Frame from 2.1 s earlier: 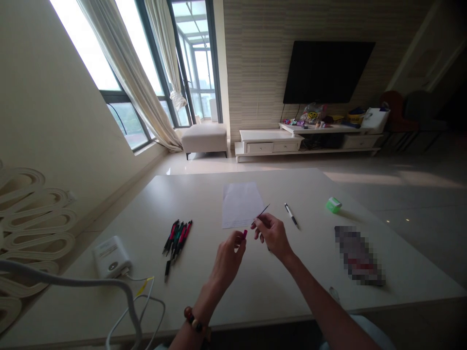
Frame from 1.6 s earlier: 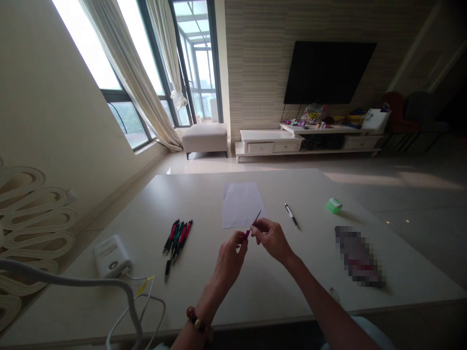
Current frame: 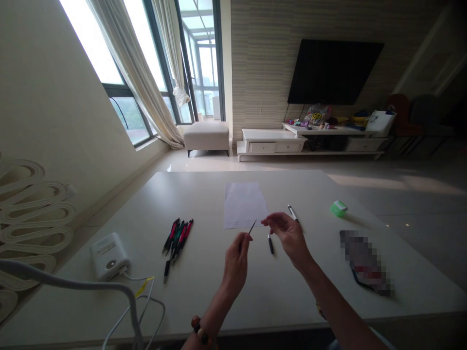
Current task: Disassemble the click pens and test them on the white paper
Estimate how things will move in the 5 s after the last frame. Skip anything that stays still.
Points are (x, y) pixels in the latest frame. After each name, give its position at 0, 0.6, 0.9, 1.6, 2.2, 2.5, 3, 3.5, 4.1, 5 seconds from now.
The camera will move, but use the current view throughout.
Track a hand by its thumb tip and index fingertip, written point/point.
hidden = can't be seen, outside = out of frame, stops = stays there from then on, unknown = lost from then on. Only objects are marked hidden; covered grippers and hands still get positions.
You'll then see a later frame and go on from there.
thin pen refill: (252, 228) (260, 234) (257, 233) (258, 231) hidden hidden hidden hidden hidden hidden
black pen grip with silver tip: (271, 244) (271, 244) (271, 244) (271, 217) (260, 229) (254, 235) (260, 238) stops
left hand: (248, 237)/(251, 244) (256, 242)/(259, 250) (253, 241)/(256, 249) (253, 242)/(255, 250) (255, 243)/(257, 242) (252, 243)/(255, 244) (255, 249)/(258, 242) (256, 248)/(259, 245) (253, 247)/(256, 240) (253, 245)/(256, 243)
right hand: (269, 220)/(267, 219) (265, 227)/(263, 224) (267, 233)/(268, 231) (278, 215)/(276, 214) (265, 224)/(264, 223) (258, 233)/(259, 233) (262, 234)/(268, 241) (265, 235)/(263, 236) stops

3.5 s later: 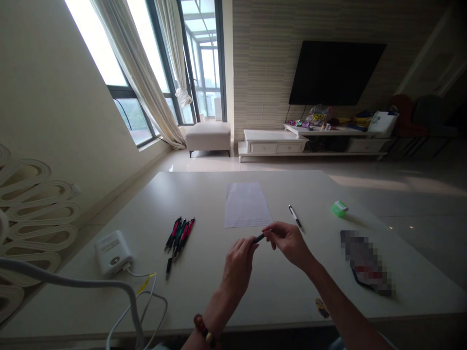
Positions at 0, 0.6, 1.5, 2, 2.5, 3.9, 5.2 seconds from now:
purple click pen barrel: (254, 241) (252, 241) (250, 241) (249, 244) (250, 245) (308, 220) (289, 220)
black pen grip with silver tip: (260, 236) (258, 236) (258, 235) (258, 237) (259, 235) (297, 239) (276, 223)
left hand: (256, 246)/(259, 243) (253, 245)/(257, 238) (253, 243)/(256, 241) (255, 244)/(257, 243) (259, 244)/(264, 252) (323, 343)/(324, 349) (262, 246)/(262, 236)
right hand: (264, 233)/(263, 235) (262, 232)/(264, 235) (264, 230)/(264, 232) (262, 229)/(264, 233) (263, 228)/(259, 228) (317, 210)/(311, 210) (273, 219)/(270, 221)

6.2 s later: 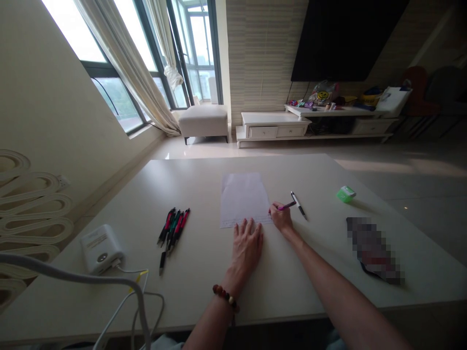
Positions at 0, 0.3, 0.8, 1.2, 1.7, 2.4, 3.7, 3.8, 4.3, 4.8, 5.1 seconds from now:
purple click pen barrel: (288, 205) (291, 201) (306, 196) (298, 197) (298, 202) stops
black pen grip with silver tip: (276, 210) hidden hidden hidden hidden (308, 216) stops
black pen grip with silver tip: hidden hidden hidden hidden hidden hidden (253, 243) (252, 242) (253, 238) (255, 235) (256, 233)
red click pen with black grip: (182, 225) (182, 225) (182, 225) (182, 225) (182, 225) (184, 222) (182, 239) stops
left hand: (261, 235)/(262, 225) (258, 235)/(260, 224) (259, 242)/(264, 225) (253, 242)/(258, 230) (184, 229)/(183, 229) (183, 228)/(182, 229) (243, 244)/(244, 252) (244, 244)/(244, 251) (244, 240)/(245, 246) (244, 241)/(244, 247) (246, 238)/(248, 248)
right hand: (273, 207)/(271, 211) (287, 205)/(295, 189) (303, 201)/(305, 191) (301, 203)/(301, 201) (299, 208)/(301, 207) (306, 204)/(307, 205) (249, 246)/(247, 250) (251, 243)/(248, 253) (251, 240)/(250, 241) (251, 238)/(252, 239) (255, 237)/(256, 232)

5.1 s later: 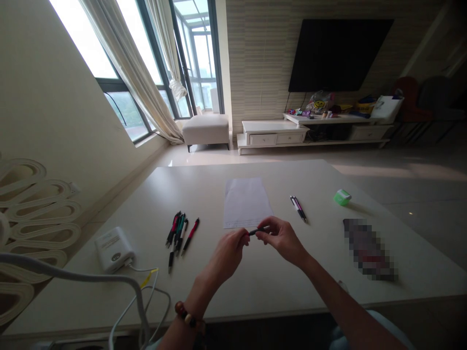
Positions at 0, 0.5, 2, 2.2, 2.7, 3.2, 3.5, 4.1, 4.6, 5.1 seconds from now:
red click pen barrel: (246, 235) (260, 248) (258, 244) (258, 245) (260, 247) (262, 251) (256, 255) (258, 256) (259, 259) (254, 258)
black pen grip with silver tip: (258, 231) (264, 228) (262, 224) (263, 224) (264, 226) (279, 210) (274, 233) (273, 237) stops
thin pen refill: hidden hidden hidden hidden hidden (266, 229) (256, 230) (257, 232) (260, 235) (253, 234)
left hand: (249, 236)/(251, 246) (262, 235)/(270, 243) (262, 235)/(265, 242) (263, 236)/(266, 244) (268, 239)/(269, 244) (267, 238)/(272, 248) (261, 239)/(264, 248) (261, 240)/(265, 250) (262, 243)/(265, 254) (256, 242)/(259, 252)
right hand: (257, 234)/(258, 230) (265, 224)/(263, 218) (260, 230)/(260, 223) (259, 231)/(259, 224) (264, 227)/(261, 220) (281, 212)/(279, 203) (272, 234)/(274, 228) (269, 227)/(267, 232) (268, 220)/(266, 224) (269, 231)/(270, 237)

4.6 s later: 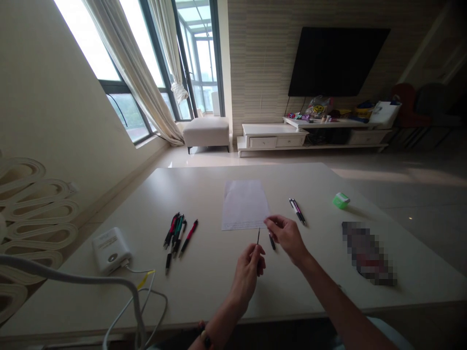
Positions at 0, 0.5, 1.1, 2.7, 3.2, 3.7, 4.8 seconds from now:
red click pen barrel: (258, 262) (252, 261) (249, 263) (240, 242) (239, 237) (240, 238) (253, 235)
thin pen refill: (258, 237) (251, 236) (267, 238) (258, 246) (256, 241) (256, 242) (260, 221)
left hand: (260, 244)/(263, 256) (254, 244)/(257, 254) (251, 242)/(253, 245) unknown
right hand: (266, 222)/(264, 226) (267, 233)/(269, 239) (264, 229)/(265, 235) unknown

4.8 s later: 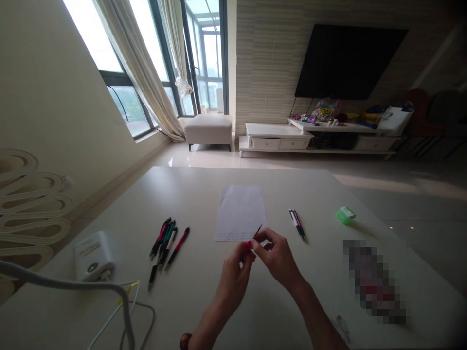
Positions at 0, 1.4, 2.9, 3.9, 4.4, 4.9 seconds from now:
red click pen barrel: (248, 247) (216, 253) hidden hidden hidden (246, 264)
black pen grip with silver tip: (266, 256) (266, 256) hidden (259, 235) (249, 247) (259, 255)
thin pen refill: (257, 232) (217, 237) (250, 251) (250, 252) hidden hidden
left hand: (252, 252)/(255, 255) (211, 249)/(219, 259) (244, 260)/(248, 272) (243, 264)/(246, 276) (249, 261)/(251, 265) (253, 265)/(255, 260)
right hand: (254, 240)/(254, 244) (238, 250)/(238, 251) (248, 240)/(247, 237) (261, 235)/(259, 233) (250, 247)/(249, 246) (250, 259)/(255, 260)

